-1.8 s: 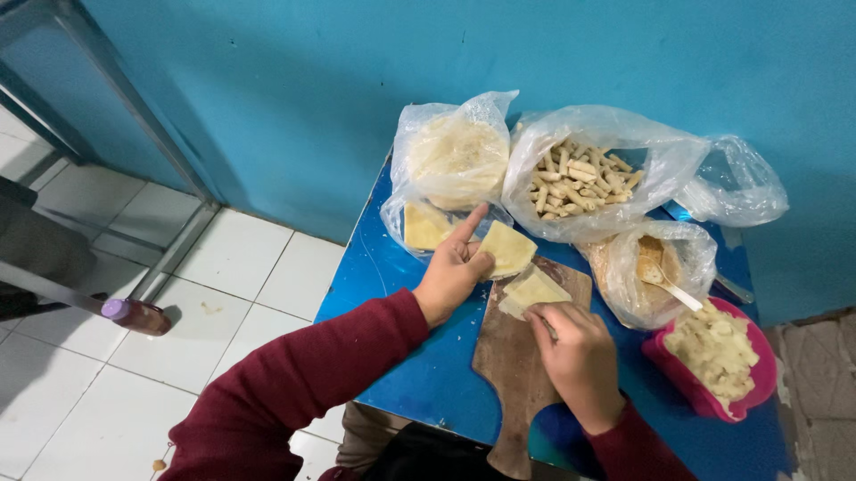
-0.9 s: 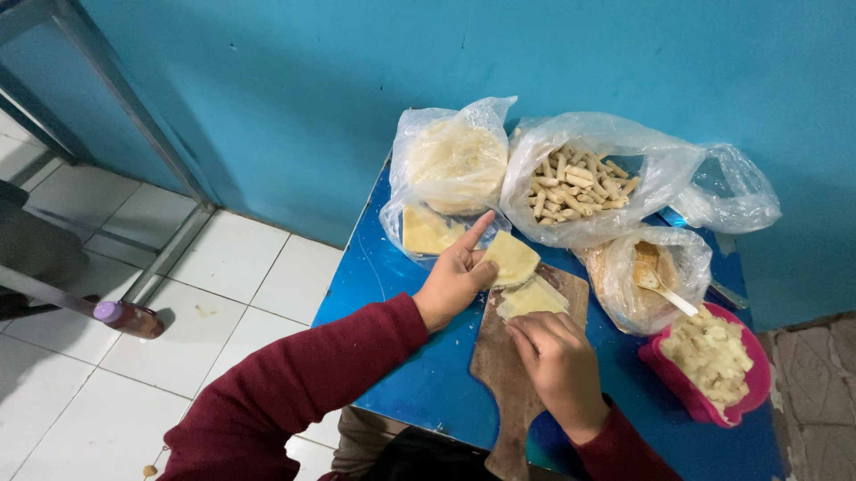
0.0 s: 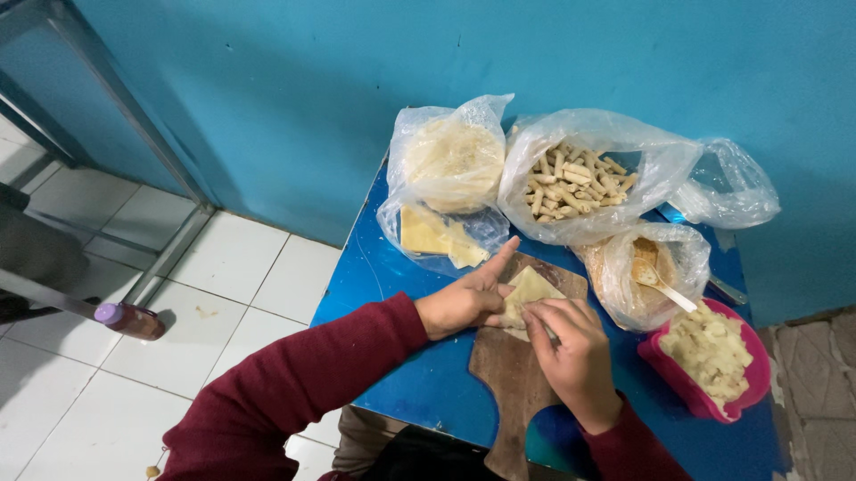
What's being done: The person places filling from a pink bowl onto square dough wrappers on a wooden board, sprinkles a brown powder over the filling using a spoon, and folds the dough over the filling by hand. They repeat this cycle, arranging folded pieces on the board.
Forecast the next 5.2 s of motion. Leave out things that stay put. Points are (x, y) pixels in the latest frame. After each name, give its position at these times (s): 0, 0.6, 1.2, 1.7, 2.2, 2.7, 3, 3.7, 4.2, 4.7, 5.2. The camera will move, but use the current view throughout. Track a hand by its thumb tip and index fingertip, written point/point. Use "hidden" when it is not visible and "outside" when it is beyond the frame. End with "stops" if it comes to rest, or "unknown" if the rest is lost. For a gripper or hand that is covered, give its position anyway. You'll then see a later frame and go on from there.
stack of square dough wrappers: (527, 297) (529, 298) (506, 272) (506, 270) (519, 283) (534, 302) (529, 323) (508, 276) (525, 290) (534, 302) (534, 303)
thin square dough wrapper: hidden (566, 289) (619, 295) (530, 318) (530, 330) (523, 344) (523, 344) hidden hidden hidden hidden
thin square dough wrapper: hidden hidden hidden hidden hidden hidden (551, 312) (526, 330) (525, 335) (518, 347) (518, 347)
left hand: (499, 308)/(514, 241) (507, 308)/(517, 240) (492, 281)/(498, 226) (492, 279)/(496, 226) (502, 291)/(511, 237) (509, 327)/(532, 249) (514, 332)/(537, 254) (497, 292)/(497, 227) (503, 313)/(517, 232) (504, 332)/(533, 249) (499, 331)/(528, 250)
right hand: (527, 317)/(530, 306) (604, 288)/(590, 282) (650, 290)/(638, 287) (531, 340)/(530, 331) (504, 363)/(525, 336) (528, 334)/(536, 321) (573, 318)/(562, 313) (530, 346)/(536, 345) (525, 361)/(531, 353) (525, 326)/(530, 314) (528, 334)/(535, 316)

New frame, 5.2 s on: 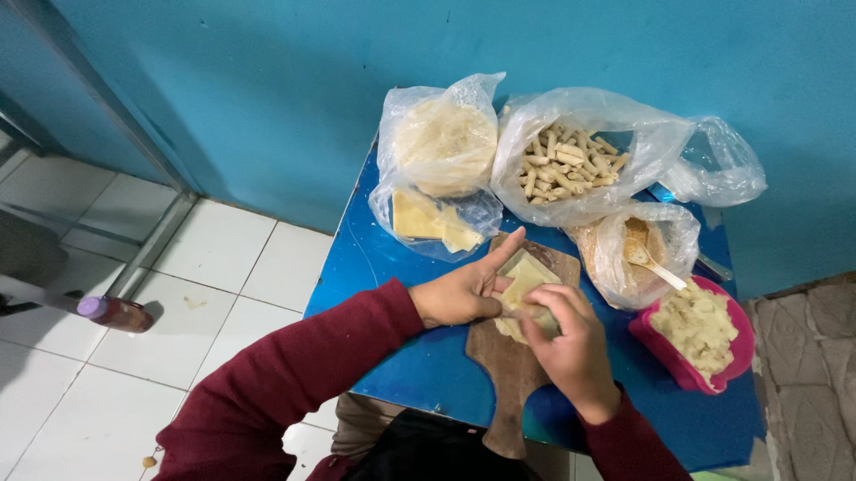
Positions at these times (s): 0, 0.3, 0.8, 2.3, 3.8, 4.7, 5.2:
stack of square dough wrappers: (527, 285) (527, 285) (527, 287) (526, 286) (490, 371) stops
thin square dough wrapper: hidden hidden hidden hidden (607, 287) (526, 326) hidden
thin square dough wrapper: hidden hidden hidden hidden (521, 298) (510, 285) (530, 341)
left hand: (493, 313)/(520, 232) (495, 314)/(524, 232) (505, 313)/(520, 231) (500, 291)/(522, 234) (501, 298)/(523, 223) (505, 268)/(506, 215) (510, 338)/(519, 267)
right hand: (522, 315)/(529, 298) (529, 305)/(527, 298) (518, 316)/(522, 305) (544, 318)/(538, 305) (639, 279)/(621, 264) (514, 364)/(528, 350) (544, 339)/(555, 305)

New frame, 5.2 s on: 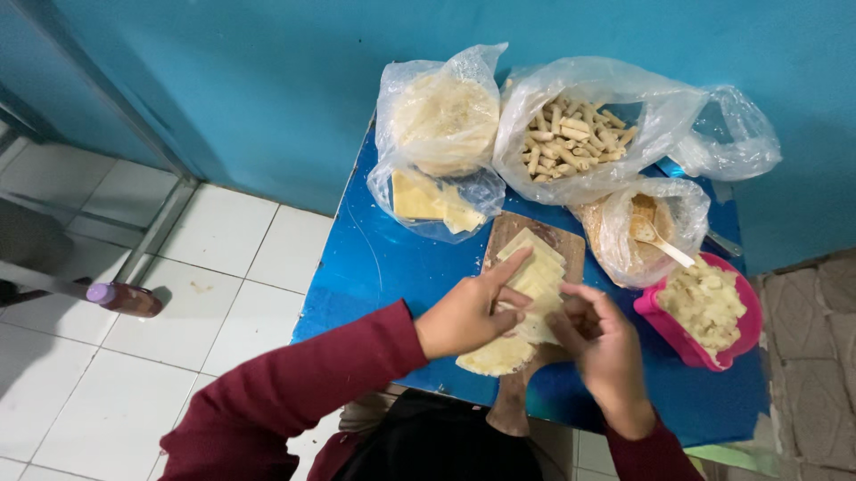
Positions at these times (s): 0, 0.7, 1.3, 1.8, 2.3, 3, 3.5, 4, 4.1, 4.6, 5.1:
stack of square dough wrappers: (495, 354) (494, 348) (481, 353) (498, 349) (505, 354) (511, 343) (484, 350) (444, 338) (444, 341) (444, 339) (495, 361)
thin square dough wrapper: (534, 321) (519, 331) (523, 321) (523, 321) (523, 321) (523, 321) (523, 321) hidden hidden hidden hidden
thin square dough wrapper: hidden hidden hidden hidden hidden hidden (557, 334) (520, 327) stops
left hand: (513, 318)/(523, 247) (481, 360)/(475, 323) (480, 365)/(477, 313) (492, 359)/(483, 302) (486, 368)/(480, 322) (491, 349)/(487, 345) (460, 343)/(471, 336) (430, 324)/(432, 335) (427, 322)/(434, 337) (428, 323)/(437, 341) (485, 353)/(482, 359)
right hand: (548, 318)/(559, 285) (533, 324)/(549, 288) (509, 374)/(523, 349) (505, 366)/(514, 349) (529, 352)/(520, 349) (552, 346)/(541, 340) (589, 337)/(574, 321) (541, 333)/(542, 323) (535, 337)/(536, 329) (518, 342)/(524, 335) (505, 369)/(516, 330)

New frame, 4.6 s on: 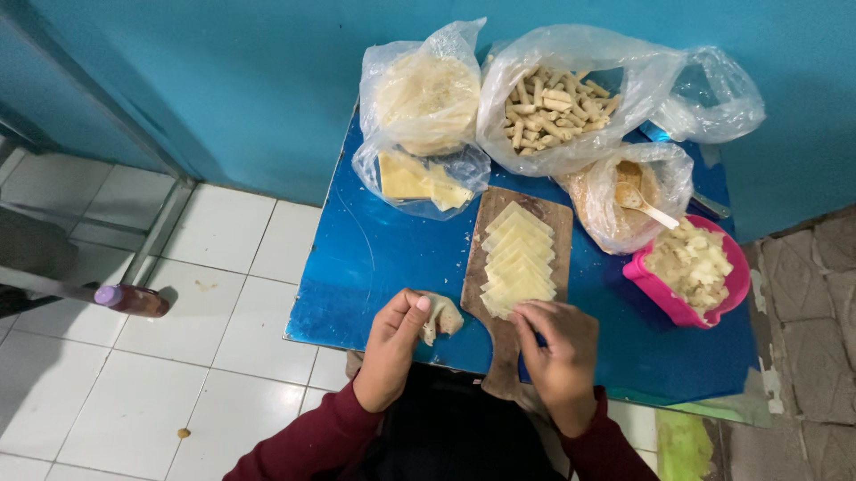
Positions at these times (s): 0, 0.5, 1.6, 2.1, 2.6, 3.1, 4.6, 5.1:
stack of square dough wrappers: (440, 315) (491, 335) (522, 316) stops
left hand: (424, 301)/(433, 318) (481, 327)/(479, 333) (505, 324)/(494, 301) (501, 342)/(489, 302) (498, 340)/(487, 303) (500, 342)/(489, 305) (511, 416)/(517, 339) (498, 393)/(518, 343)
right hand: (512, 314)/(517, 307) (501, 341)/(510, 304) (569, 344)/(585, 305) (644, 320)/(681, 280) (642, 302)/(675, 278) (654, 308)/(688, 286) (655, 309)/(677, 297) (722, 329)/(693, 316)

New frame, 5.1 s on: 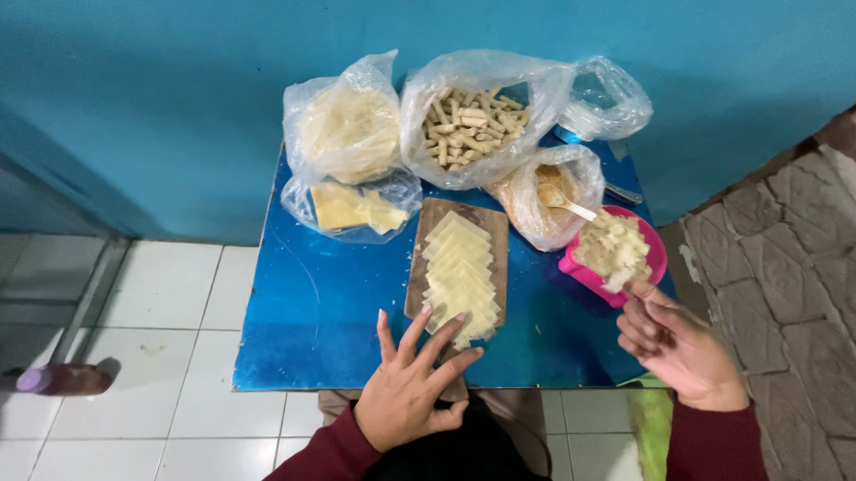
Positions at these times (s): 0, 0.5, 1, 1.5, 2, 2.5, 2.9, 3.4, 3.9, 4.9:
small lump of pale filling: (617, 282) (569, 306) (540, 326) (478, 300) (474, 304) hidden hidden hidden hidden hidden
left hand: (466, 405)/(477, 351) (439, 344)/(436, 309) (439, 335)/(435, 301) (456, 319)/(448, 274) stops
right hand: (656, 304)/(631, 297) (593, 304)/(570, 291) (571, 325)/(545, 318) (525, 312)/(481, 304) (529, 305)/(476, 301) (520, 267)/(470, 251) (511, 270)/(460, 248) (517, 260)/(469, 247) (508, 239)/(464, 221) (499, 226)/(470, 210)

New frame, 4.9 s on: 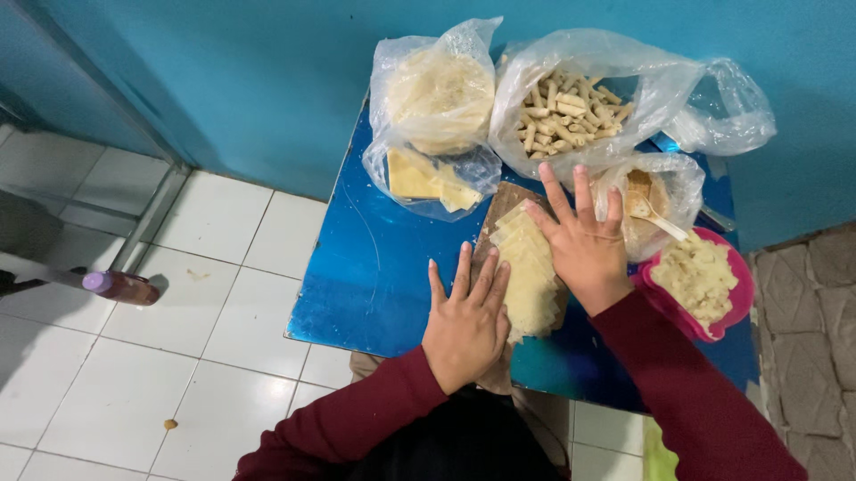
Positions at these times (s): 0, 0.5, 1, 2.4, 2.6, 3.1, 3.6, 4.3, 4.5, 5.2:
right hand: (563, 224)/(535, 202) (557, 221)/(533, 197) (559, 252)/(521, 231) (584, 270)/(530, 249) (568, 255)/(526, 231) (561, 278)/(517, 250) (569, 233)/(543, 199) (564, 336)/(509, 301) (588, 335)/(530, 318) (586, 305)/(555, 274)

